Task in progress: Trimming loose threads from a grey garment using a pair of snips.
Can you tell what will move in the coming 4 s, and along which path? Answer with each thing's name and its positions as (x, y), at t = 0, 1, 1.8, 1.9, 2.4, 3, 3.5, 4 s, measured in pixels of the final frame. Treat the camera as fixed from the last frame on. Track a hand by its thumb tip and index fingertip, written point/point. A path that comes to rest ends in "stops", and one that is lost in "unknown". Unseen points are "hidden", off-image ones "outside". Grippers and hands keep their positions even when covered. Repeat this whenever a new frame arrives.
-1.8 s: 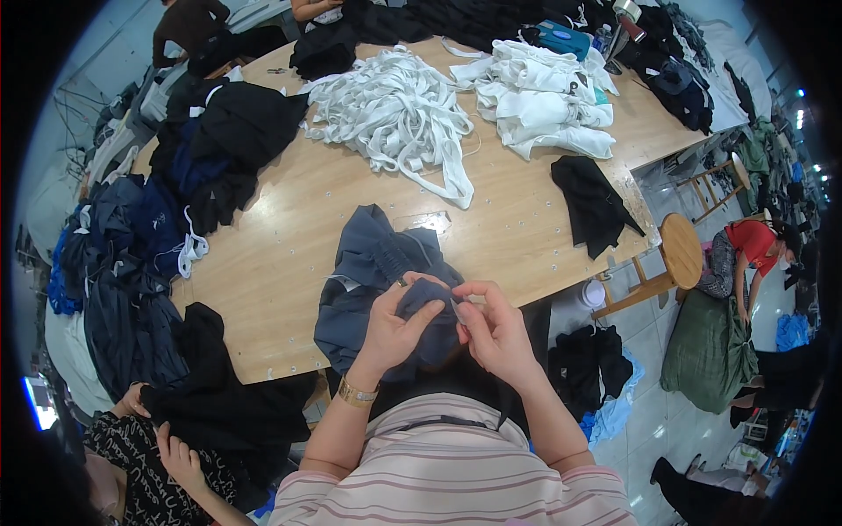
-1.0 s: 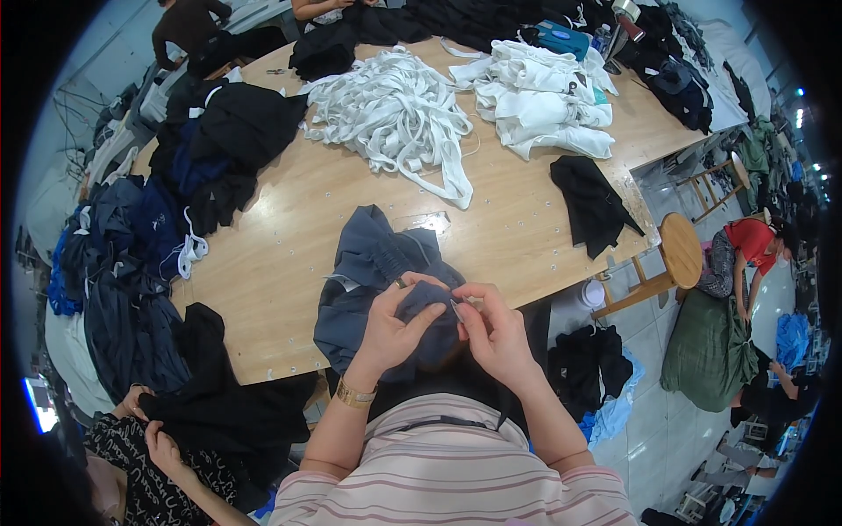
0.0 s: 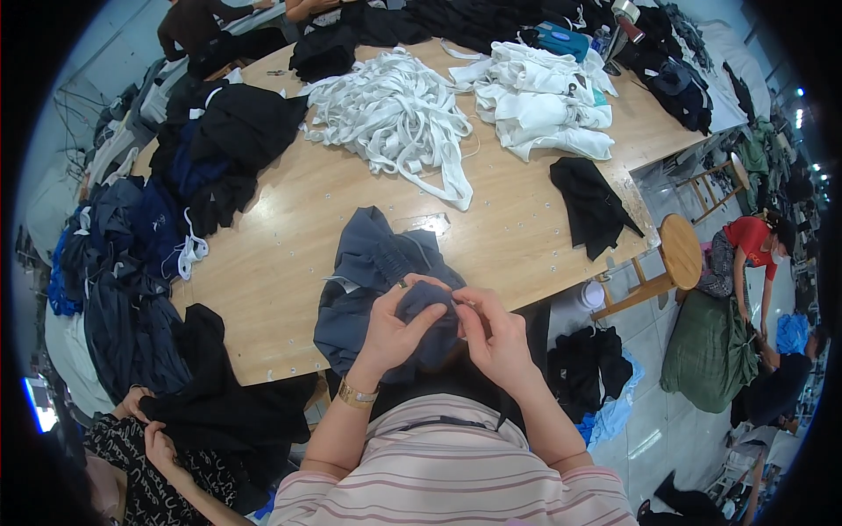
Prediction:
right hand: (461, 313)/(459, 297) (482, 294)/(458, 293) (469, 304)/(457, 293) stops

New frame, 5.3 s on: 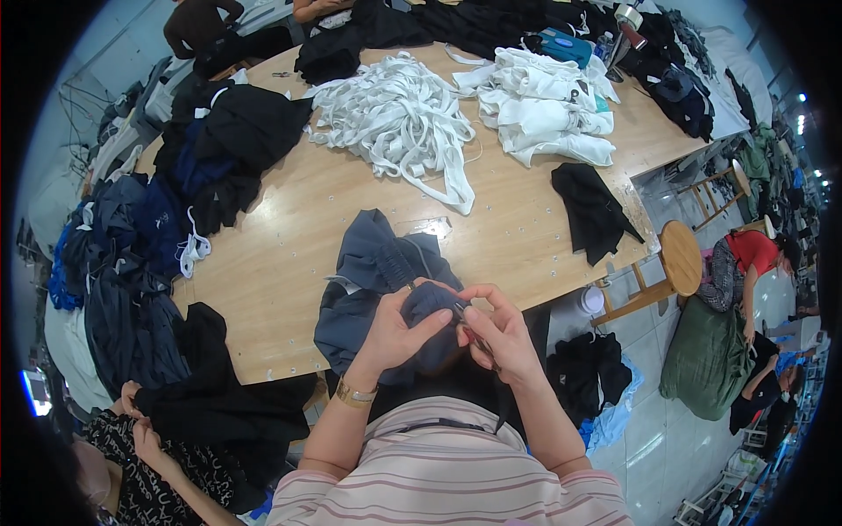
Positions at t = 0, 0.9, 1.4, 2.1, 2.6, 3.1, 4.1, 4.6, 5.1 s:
grey garment with drawstring: (387, 291) (389, 291) (408, 292) (406, 295) (395, 286) (386, 289) (375, 290) stops
red-handled thread snips: (471, 329) (484, 286) (522, 261) (483, 265) (489, 280) (475, 286) (437, 301) (441, 305) (444, 306)
left hand: (447, 315)/(450, 300) (439, 314)/(442, 295) (438, 301)/(437, 282) (438, 285)/(445, 259) (450, 277)/(453, 267) (372, 267)/(374, 260) (410, 296)/(406, 285) (414, 302)/(412, 290) (416, 304)/(412, 291)
right hand: (468, 308)/(460, 298) (457, 292)/(444, 287) (476, 270)/(484, 259) (459, 260)/(455, 261) (478, 270)/(470, 266) unknown

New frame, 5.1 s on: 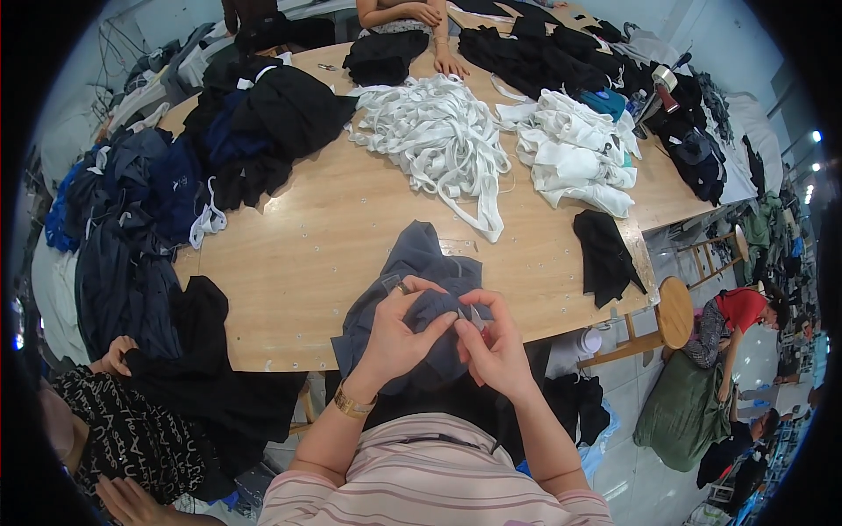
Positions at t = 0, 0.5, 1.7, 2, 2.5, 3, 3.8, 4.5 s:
right hand: (461, 325)/(464, 304) (464, 330)/(467, 306) (471, 328)/(471, 307) (472, 329)/(469, 307) (470, 329)/(470, 308) (470, 331)/(471, 309) (480, 320)/(470, 310) (485, 321)/(473, 308)

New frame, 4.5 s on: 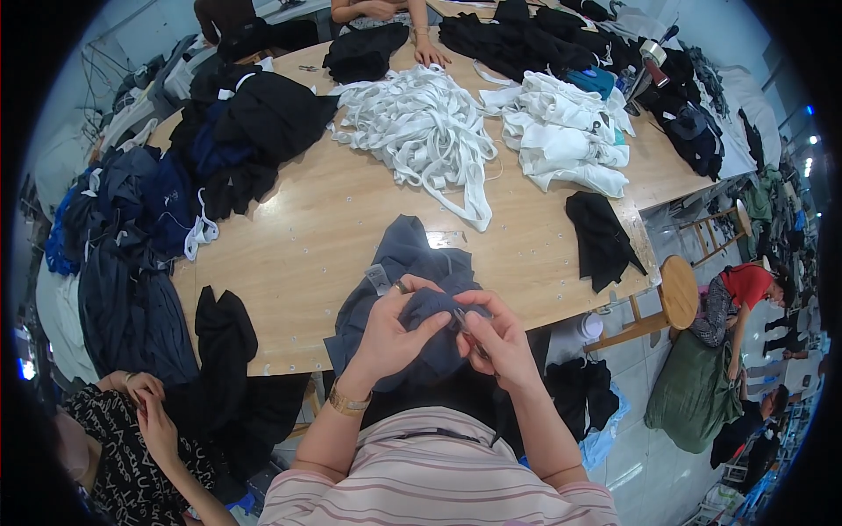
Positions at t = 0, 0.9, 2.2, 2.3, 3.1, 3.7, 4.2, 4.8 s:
grey garment with drawstring: (407, 295) (406, 295) (408, 295) (408, 295) (417, 309) stops
red-handled thread snips: (470, 333) hidden (473, 335) (473, 335) (477, 279) (511, 269) (490, 343) (469, 326)
left hand: (444, 319)/(444, 306) (447, 320)/(445, 305) (451, 324)/(448, 309) (451, 325)/(448, 309) (441, 318)/(451, 290) (453, 324)/(451, 300) (421, 290)/(425, 276) (416, 308)/(417, 303)

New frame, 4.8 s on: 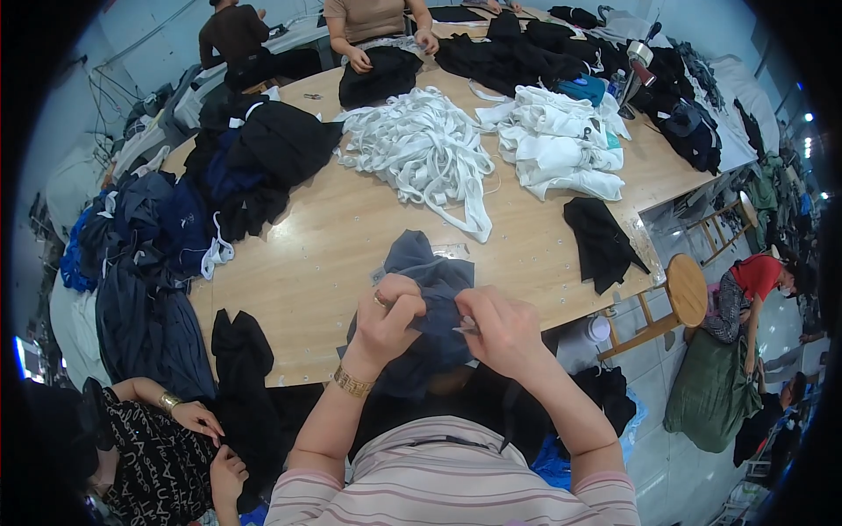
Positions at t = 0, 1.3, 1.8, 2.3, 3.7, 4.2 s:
red-handled thread snips: (468, 327) (534, 275) (574, 245) (559, 218) (460, 343) (443, 364)
left hand: (419, 314)/(418, 307) (412, 302)/(412, 302) (423, 291)/(402, 290) (415, 288)/(417, 273) (418, 355)/(419, 357) (414, 349)/(417, 351)
right hand: (468, 312)/(464, 304) (513, 270)/(506, 280) (555, 236)/(541, 240) (540, 207)/(527, 211) (457, 346)/(467, 355) (434, 370)/(451, 372)

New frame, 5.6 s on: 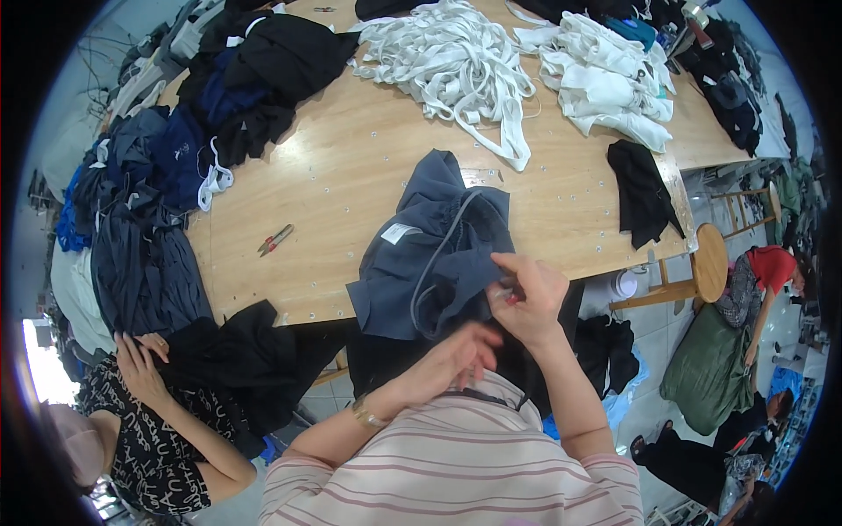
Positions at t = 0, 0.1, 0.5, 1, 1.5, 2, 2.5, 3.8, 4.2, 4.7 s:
red-handled thread snips: (509, 293) (500, 311) (510, 313) (505, 292) (508, 294) (498, 295) (494, 298) (504, 293) (518, 289) (508, 284)
left hand: (471, 340)/(499, 349) (443, 295)/(480, 299) (410, 244)/(436, 237) (461, 274)/(456, 248) (467, 275)/(464, 253) (477, 279)/(475, 262) (479, 281)/(477, 264) (469, 264)/(474, 248) (441, 251)/(455, 239) (458, 256)/(463, 241)
right hand: (493, 284)/(498, 261) (495, 297)/(499, 267) (481, 288)/(486, 276) (487, 272)/(490, 257) (492, 279)/(498, 264) (494, 281)/(498, 263) (496, 282)/(497, 263) (500, 282)/(502, 267) (498, 266)/(503, 252) (498, 279)/(502, 260)

